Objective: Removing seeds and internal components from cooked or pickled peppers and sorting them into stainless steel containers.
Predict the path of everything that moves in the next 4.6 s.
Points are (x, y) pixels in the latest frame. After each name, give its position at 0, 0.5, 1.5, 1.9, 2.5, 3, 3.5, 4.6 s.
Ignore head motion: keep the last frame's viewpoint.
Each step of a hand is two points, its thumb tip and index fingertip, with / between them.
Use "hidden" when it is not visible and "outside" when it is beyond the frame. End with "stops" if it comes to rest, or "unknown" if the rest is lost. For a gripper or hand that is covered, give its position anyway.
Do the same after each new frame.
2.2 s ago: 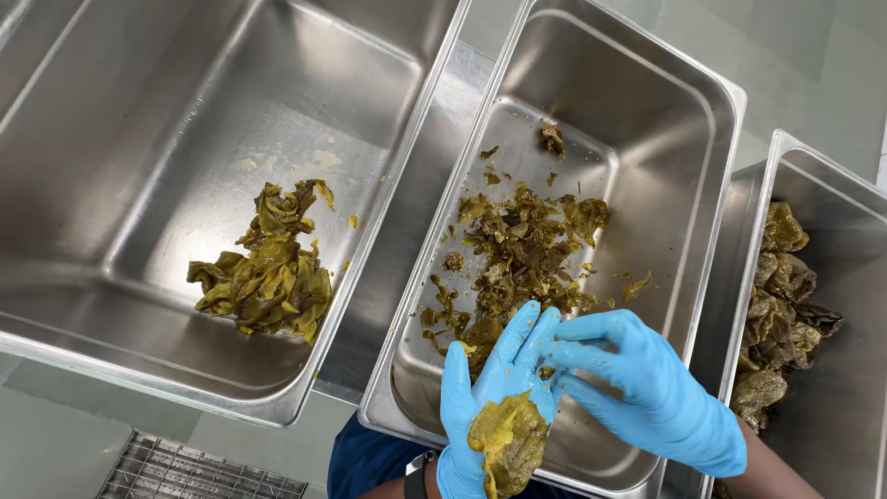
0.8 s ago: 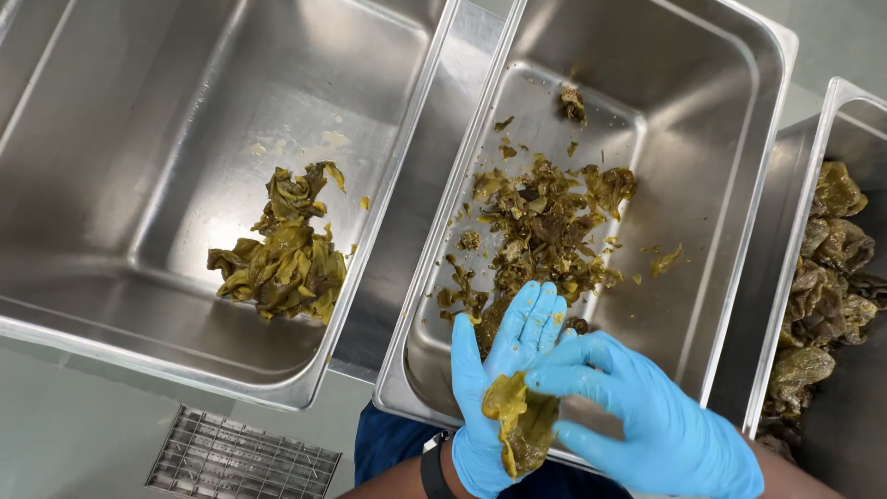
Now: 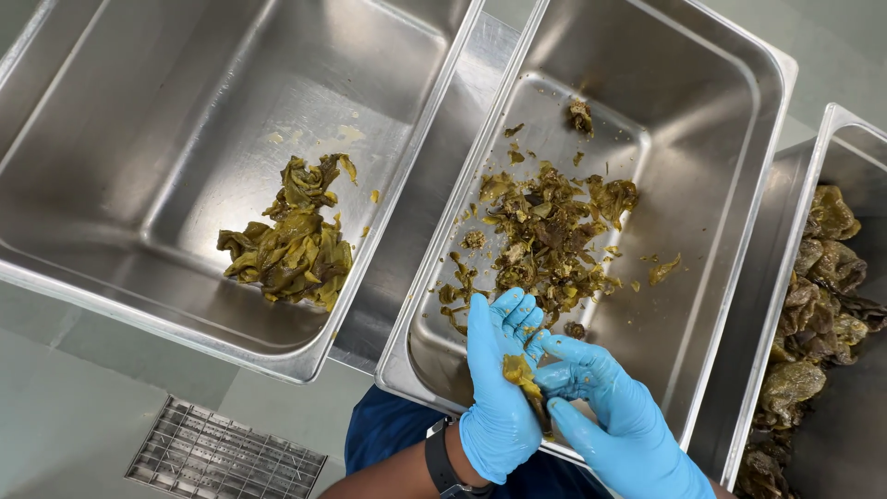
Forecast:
flat olive-green pepper flesh piece: (525, 388) (543, 371) (290, 240) (235, 237) hidden hidden hidden hidden
left hand: (473, 307)/(518, 293) (470, 301)/(536, 288) (506, 276)/(549, 283) (503, 285)/(546, 293) (474, 295)/(528, 283) (477, 289)/(530, 275) (586, 327)/(643, 331) (543, 320)/(542, 262)
right hand: (559, 408)/(550, 349) (570, 391)/(547, 328) (269, 253)/(199, 176) (441, 69)/outside (742, 334)/(747, 287) (624, 385)/(604, 341) (635, 385)/(619, 372) (541, 290)/(488, 289)

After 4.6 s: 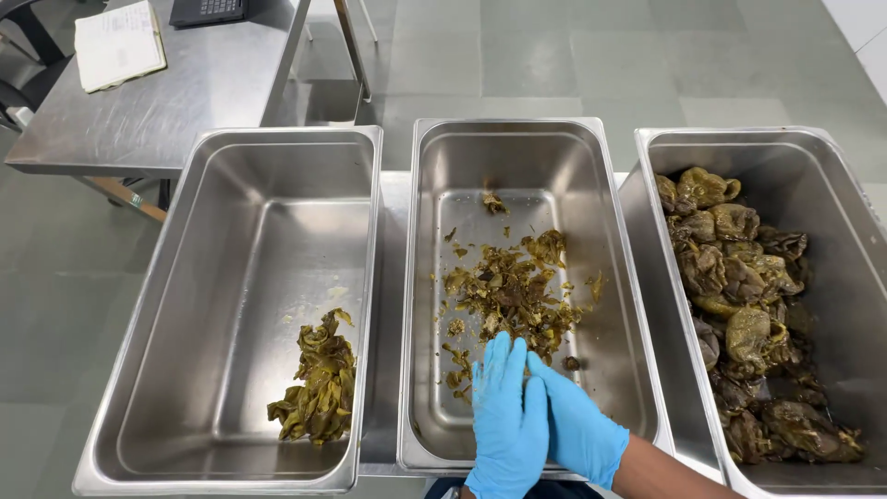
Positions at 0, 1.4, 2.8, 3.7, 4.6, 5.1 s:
left hand: (534, 381)/(514, 338) (448, 346)/(504, 343) (426, 362)/(479, 322) (452, 364)/(473, 319) (573, 408)/(524, 331) (610, 420)/(566, 333)
right hand: (531, 357)/(495, 373) (544, 391)/(497, 359) (558, 371)/(527, 356) (564, 362)/(564, 342) (588, 316)/(518, 358) (662, 321)/(569, 317)

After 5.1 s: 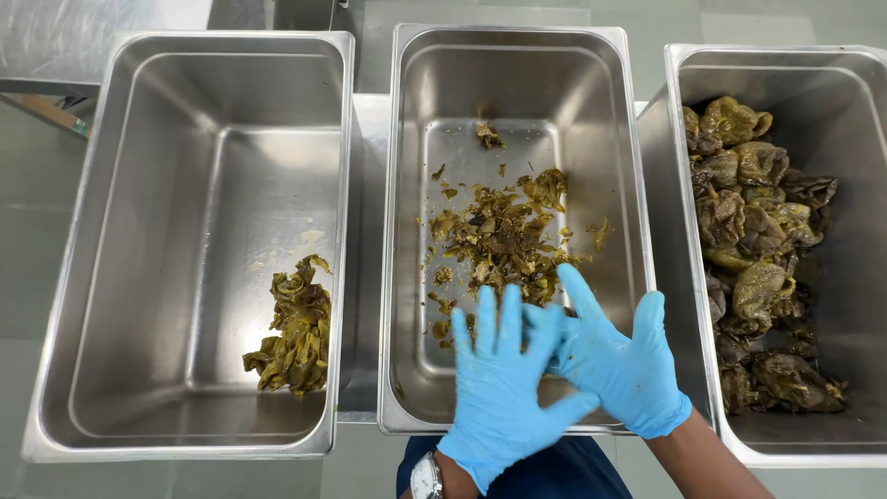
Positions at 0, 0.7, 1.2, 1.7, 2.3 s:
left hand: (590, 397)/(548, 300) (582, 401)/(524, 305) (575, 388)/(512, 299) (547, 376)/(511, 295) (539, 371)/(528, 300)
right hand: (660, 289)/(553, 278) (699, 291)/(584, 259) (683, 293)/(575, 274) (680, 304)/(574, 286) (678, 311)/(586, 289)

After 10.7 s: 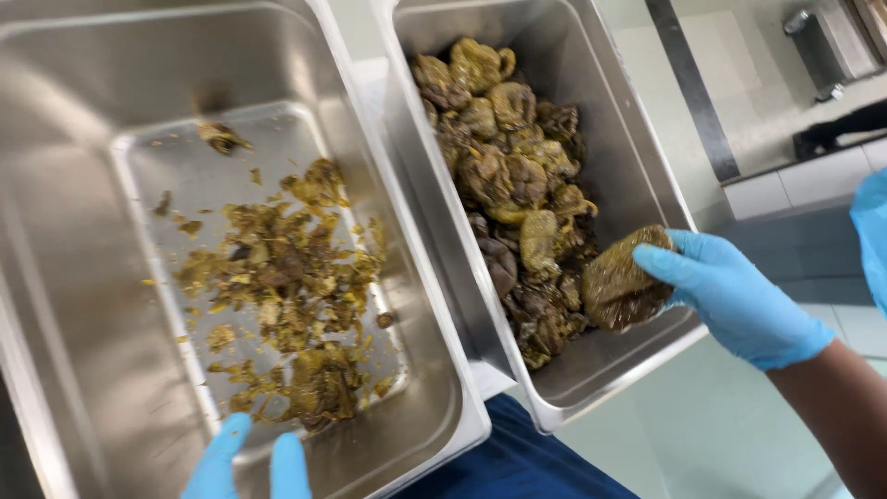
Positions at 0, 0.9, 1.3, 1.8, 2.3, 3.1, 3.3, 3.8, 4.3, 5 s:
whole brownish-green cooked pepper: (626, 279) (260, 255) (252, 281) (241, 293) (244, 283) (260, 291) (263, 289) (270, 289) (251, 307) (262, 313)
left hand: (273, 442)/(234, 430) (246, 354)/(153, 304) (269, 314)/(236, 248) (211, 278)/(232, 264) (234, 297)/(236, 266) (199, 285)/(229, 271) (216, 308)/(236, 267) (262, 313)/(265, 275) (263, 323)/(248, 281) (275, 336)/(259, 299)
right hand: (643, 254)/(617, 258) (249, 253)/(282, 246) (233, 260)/(259, 264) (235, 268)/(222, 245) (246, 253)/(235, 236) (282, 316)/(257, 267) (291, 295)/(268, 256) (294, 269)/(281, 248) (280, 302)/(255, 266) (284, 323)/(262, 293)

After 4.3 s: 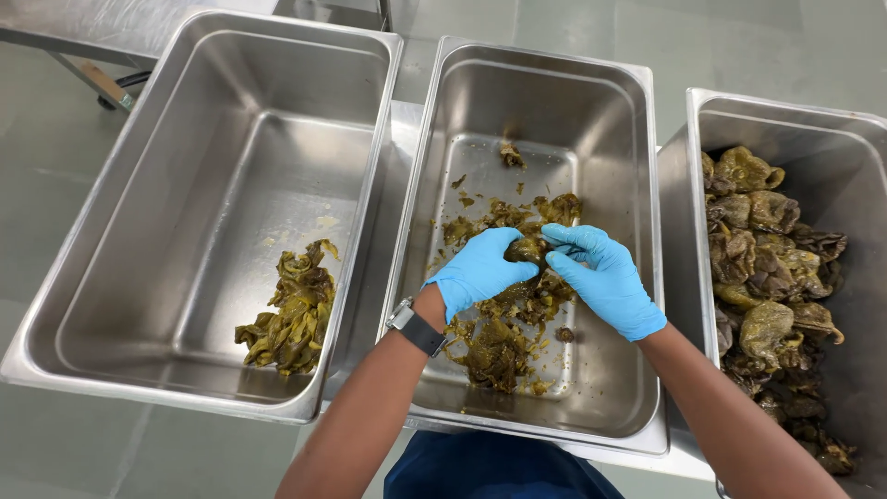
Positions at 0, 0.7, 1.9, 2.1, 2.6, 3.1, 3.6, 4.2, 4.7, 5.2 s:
right hand: (554, 257)/(548, 228) (541, 277)/(536, 252) (546, 267)/(543, 253) (544, 271)/(542, 258) (550, 263)/(546, 259) (582, 232)/(567, 237) (573, 241)/(572, 235) (582, 231)/(569, 236) (582, 231)/(567, 223) (601, 215)/(554, 221)

